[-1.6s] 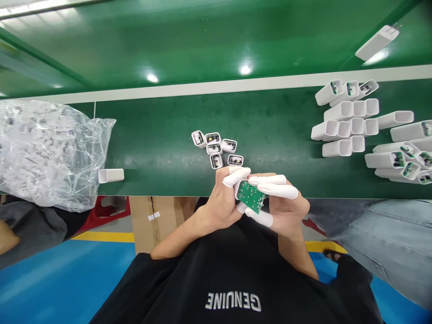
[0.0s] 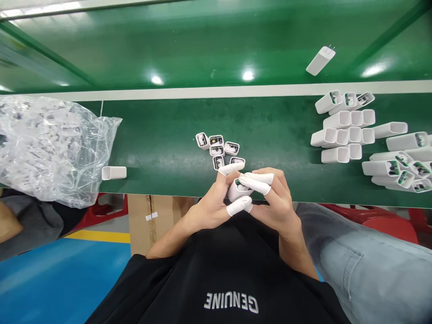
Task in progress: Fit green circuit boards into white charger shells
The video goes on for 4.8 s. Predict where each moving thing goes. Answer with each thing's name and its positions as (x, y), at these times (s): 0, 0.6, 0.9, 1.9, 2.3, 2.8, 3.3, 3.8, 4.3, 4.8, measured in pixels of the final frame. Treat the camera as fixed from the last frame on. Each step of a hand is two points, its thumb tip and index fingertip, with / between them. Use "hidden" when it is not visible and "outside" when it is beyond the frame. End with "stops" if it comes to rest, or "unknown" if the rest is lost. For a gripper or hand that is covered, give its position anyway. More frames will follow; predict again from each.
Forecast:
white charger shell: (239, 189) (240, 192) (243, 190) (252, 180) (256, 180) (257, 182) (240, 171) (203, 158) (218, 143) (213, 149)
left hand: (250, 201)/(248, 167) (242, 203)/(242, 175) (245, 203)/(242, 172) (252, 197)/(246, 172) (255, 192)/(250, 171) (258, 195)/(250, 173) (242, 186)/(230, 164) (198, 172)/(189, 157) (216, 153)/(210, 144) (192, 149)/(208, 143)
right hand: (243, 192)/(242, 177) (243, 195)/(241, 187) (243, 197)/(248, 180) (256, 190)/(254, 178) (262, 184)/(265, 186) (263, 184)/(266, 187) (236, 176)/(255, 173) (181, 158)/(214, 153) (199, 141)/(228, 134) (198, 149)/(222, 137)

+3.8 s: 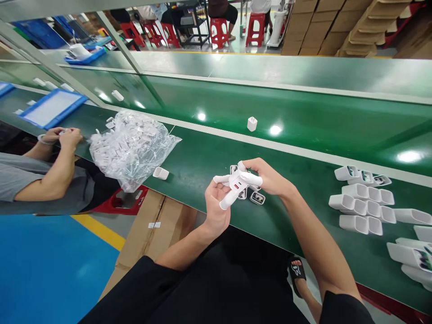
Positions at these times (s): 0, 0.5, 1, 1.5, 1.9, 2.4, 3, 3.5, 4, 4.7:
white charger shell: (238, 183) (270, 170) (261, 172) (212, 153) (212, 151) (242, 116) (251, 112) (204, 113) stops
left hand: (239, 190)/(230, 179) (253, 182)/(246, 175) (238, 174)/(245, 174) (216, 156)/(212, 152) (214, 156)/(213, 151) (244, 125)/(241, 119) (241, 126)/(231, 136) (242, 123)/(240, 126) unknown
right hand: (235, 177)/(249, 182) (246, 171)/(261, 172) (242, 175)/(257, 173) (250, 162)/(246, 159) (253, 154)/(251, 156) (260, 147)/(264, 158) (261, 149)/(269, 160) (304, 182)/(304, 185) (334, 204)/(338, 211) (276, 205)/(285, 203)

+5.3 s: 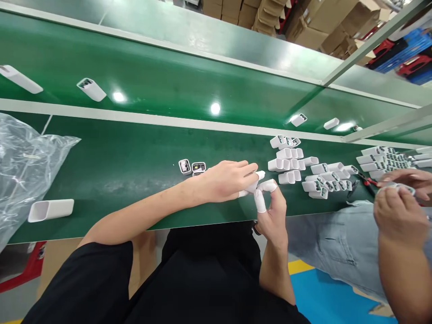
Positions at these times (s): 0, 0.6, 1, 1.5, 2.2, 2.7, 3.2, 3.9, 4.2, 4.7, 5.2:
white charger shell: (252, 185) (250, 191) (250, 190) (256, 186) (255, 187) (255, 189) (256, 189) (258, 190) (267, 176) (253, 155) (249, 152)
green circuit board: (255, 189) (265, 192) (265, 193) (279, 202) (269, 200) (268, 200) (260, 191) hidden hidden hidden hidden
left hand: (244, 183)/(248, 183) (254, 199)/(253, 190) (258, 206)/(259, 183) (257, 200)/(270, 184) (260, 205)/(270, 186) (258, 205)/(270, 188) (256, 202)/(267, 186) (259, 209)/(263, 180) (263, 190)/(259, 170) (256, 165)/(243, 159) (249, 162)/(240, 154)
right hand: (258, 190)/(258, 197) (262, 199)/(269, 189) (257, 201)/(269, 180) (271, 213)/(293, 196) (260, 212)/(283, 197) (259, 212)/(281, 195) (253, 207)/(285, 187) (252, 204)/(269, 178) (279, 186)/(268, 165) (266, 156)/(252, 153) (258, 148)/(253, 157)

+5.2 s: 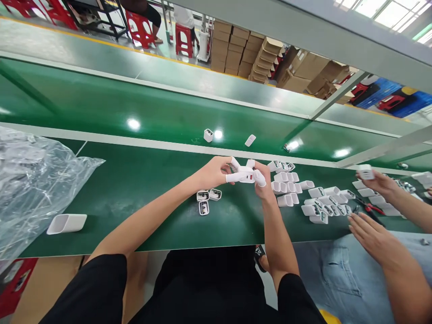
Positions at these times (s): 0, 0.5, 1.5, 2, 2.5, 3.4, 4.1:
white charger shell: (246, 174) (244, 175) (253, 195) (201, 181) (152, 180) (159, 168) (157, 167)
white charger shell: (250, 140) (250, 140) (250, 140) (250, 140) (250, 140) (250, 140) (235, 138)
green circuit board: (288, 147) (288, 147) (288, 147) (288, 147) (288, 147) (288, 147) (218, 139)
left hand: (246, 182)/(239, 175) (248, 181)/(240, 175) (252, 186)/(249, 187) (199, 182)/(187, 179) (159, 181)/(158, 182) (164, 169)/(166, 171) (160, 169)/(162, 170)
right hand: (253, 170)/(250, 178) (251, 171)/(249, 180) (249, 190)/(258, 187) (253, 180)/(242, 188) (237, 182)/(232, 190) (197, 151)/(203, 150) (225, 139)/(230, 134)

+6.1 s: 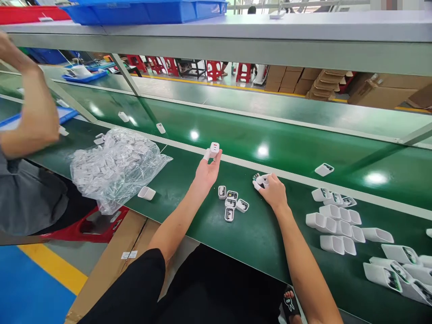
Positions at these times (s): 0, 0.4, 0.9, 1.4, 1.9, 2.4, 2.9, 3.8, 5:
white charger shell: (214, 149) (210, 147) (213, 168) (222, 160) (216, 142) (173, 120) stops
white charger shell: (265, 182) (266, 181) (268, 179) (266, 182) (265, 180) (270, 178) (263, 184) (225, 157) (238, 171)
green circuit board: (257, 179) (259, 180) (261, 177) (259, 179) (257, 179) (261, 175) (273, 179) (262, 175) (258, 187)
left hand: (209, 151)/(210, 149) (209, 150)/(202, 148) (206, 172)/(205, 172) (215, 157)/(213, 159) (219, 145)/(212, 138) (244, 160)/(242, 154) (270, 201)/(269, 181) (255, 174)/(242, 168) (254, 186)/(254, 175)
right hand: (255, 181)/(261, 183) (255, 182)/(260, 183) (255, 183)/(259, 182) (256, 182)/(260, 182) (256, 181)/(260, 182) (259, 178)/(264, 174) (274, 180)/(272, 173) (267, 169)/(260, 159) (252, 192)/(253, 170)

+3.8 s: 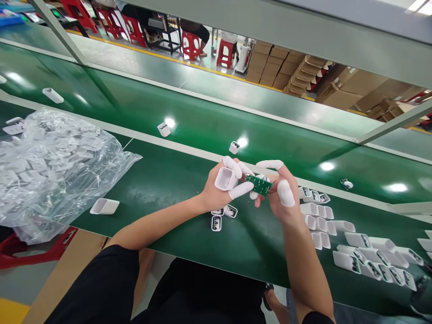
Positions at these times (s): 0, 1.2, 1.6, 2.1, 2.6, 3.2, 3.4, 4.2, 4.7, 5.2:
white charger shell: (225, 178) (241, 192) (241, 194) (242, 193) (242, 184) (249, 183) (252, 179) (257, 188) (255, 173) (252, 172)
green circuit board: (259, 184) (253, 198) (254, 199) (253, 197) (244, 184) hidden hidden hidden hidden hidden
left hand: (254, 188)/(236, 178) (250, 198)/(249, 185) (250, 198)/(249, 187) (248, 197)/(248, 188) (260, 199)/(249, 185) (252, 203)/(245, 182) (260, 189)/(243, 185) (261, 195)/(250, 188) (255, 176)/(253, 175) (259, 179)/(252, 166)
right hand: (271, 184)/(258, 166) (250, 208)/(256, 187) (249, 209)/(254, 188) (246, 206)/(250, 185) (246, 200)/(246, 176) (254, 203)/(250, 173) (263, 186)/(254, 178) (260, 184)/(268, 190) (251, 181)/(252, 163) (263, 169)/(247, 163)

